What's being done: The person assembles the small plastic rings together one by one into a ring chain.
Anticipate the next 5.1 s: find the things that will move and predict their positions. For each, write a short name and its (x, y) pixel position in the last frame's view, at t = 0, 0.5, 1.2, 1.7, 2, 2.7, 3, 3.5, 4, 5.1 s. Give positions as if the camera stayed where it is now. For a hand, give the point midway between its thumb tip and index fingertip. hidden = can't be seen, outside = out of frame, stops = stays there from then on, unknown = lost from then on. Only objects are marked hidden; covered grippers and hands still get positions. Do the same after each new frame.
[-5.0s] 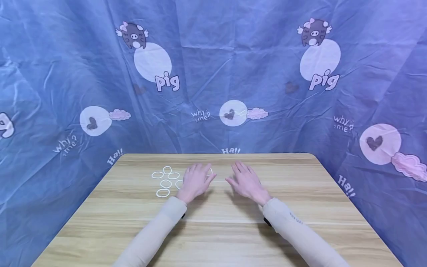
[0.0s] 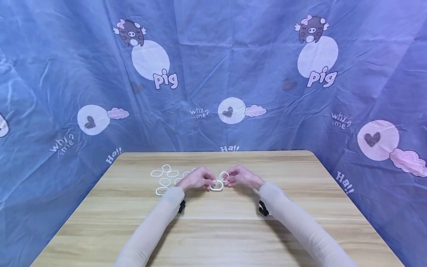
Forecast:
small white plastic ring: (224, 177) (223, 178) (231, 183) (236, 185) (241, 187) (241, 187) (241, 188) (241, 189) (242, 189) (240, 186)
small white plastic ring: (216, 185) (219, 185) (220, 185) (226, 188) (231, 189) (231, 187) stops
small white plastic ring: (195, 172) (195, 172) (195, 172) (195, 172) (195, 172) (195, 172) (195, 173) (195, 173) (197, 175) (202, 182)
left hand: (219, 185) (222, 186) (221, 186) (227, 188) (224, 189) (204, 173) (199, 171) (201, 174) (203, 177) (208, 185)
right hand: (229, 181) (228, 183) (233, 186) (234, 188) (236, 189) (237, 188) (237, 188) (236, 189) (237, 189) (236, 186)

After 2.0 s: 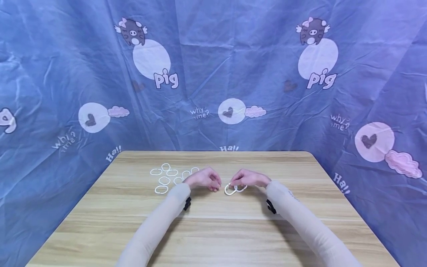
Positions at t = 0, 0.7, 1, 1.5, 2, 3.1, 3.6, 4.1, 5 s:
small white plastic ring: (195, 171) (195, 171) (195, 172) (195, 172) (197, 175) (201, 181) (204, 183) (206, 190) (204, 188)
left hand: (224, 188) (203, 173) (199, 171) (200, 173) (202, 177) (208, 184) (209, 187) stops

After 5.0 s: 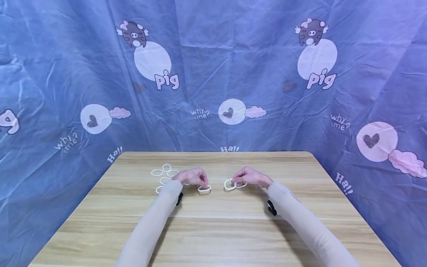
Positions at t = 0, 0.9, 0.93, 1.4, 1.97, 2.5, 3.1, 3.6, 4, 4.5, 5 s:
small white plastic ring: (230, 184) (230, 185) (230, 185) (229, 185) (229, 186) (227, 187) (235, 185) (234, 189) (234, 188) (239, 187) (240, 188)
small white plastic ring: (204, 188) (212, 178) (212, 178) (216, 177) (223, 178) (226, 183) (224, 185) (224, 185) (224, 184) (229, 187) (230, 188)
left hand: (209, 189) (217, 178) (217, 178) (220, 177) (226, 178) (228, 183) (227, 186) (227, 186) (224, 185) (222, 183) (206, 178)
right hand: (237, 184) (237, 184) (236, 184) (236, 184) (235, 185) (234, 185) (240, 185) (231, 184) (228, 187) (232, 187) (233, 188)

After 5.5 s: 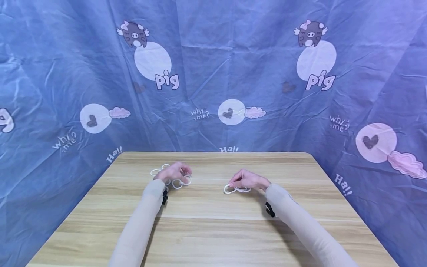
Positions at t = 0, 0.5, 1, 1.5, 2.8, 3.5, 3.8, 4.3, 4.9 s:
small white plastic ring: (186, 180) (186, 180) (188, 179) (192, 181) (201, 181) (208, 182) (210, 183) (212, 186) (219, 188)
left hand: (192, 180) (190, 182) (191, 182) (196, 179) (206, 180) (210, 185) (213, 186) (214, 189) (221, 192)

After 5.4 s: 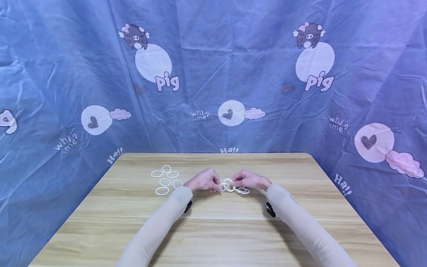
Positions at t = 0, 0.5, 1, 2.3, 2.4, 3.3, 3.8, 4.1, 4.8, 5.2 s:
left hand: (224, 192) (224, 191) (224, 190) (221, 186) (221, 185) (207, 177) (192, 174) (185, 181) (183, 186) (184, 186)
right hand: (236, 188) (237, 188) (237, 190) (225, 187) stops

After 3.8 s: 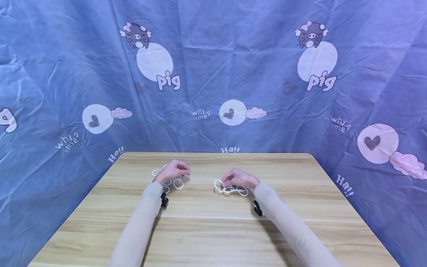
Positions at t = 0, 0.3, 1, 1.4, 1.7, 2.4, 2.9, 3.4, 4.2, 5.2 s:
small white plastic ring: (178, 184) (178, 184) (180, 183) (180, 182) (182, 182) (196, 185) (202, 185) (208, 188) (215, 191) (212, 190)
left hand: (192, 174) (185, 181) (184, 186) (184, 186) (185, 187) (198, 186) (205, 185) (210, 188) (218, 192) (214, 190)

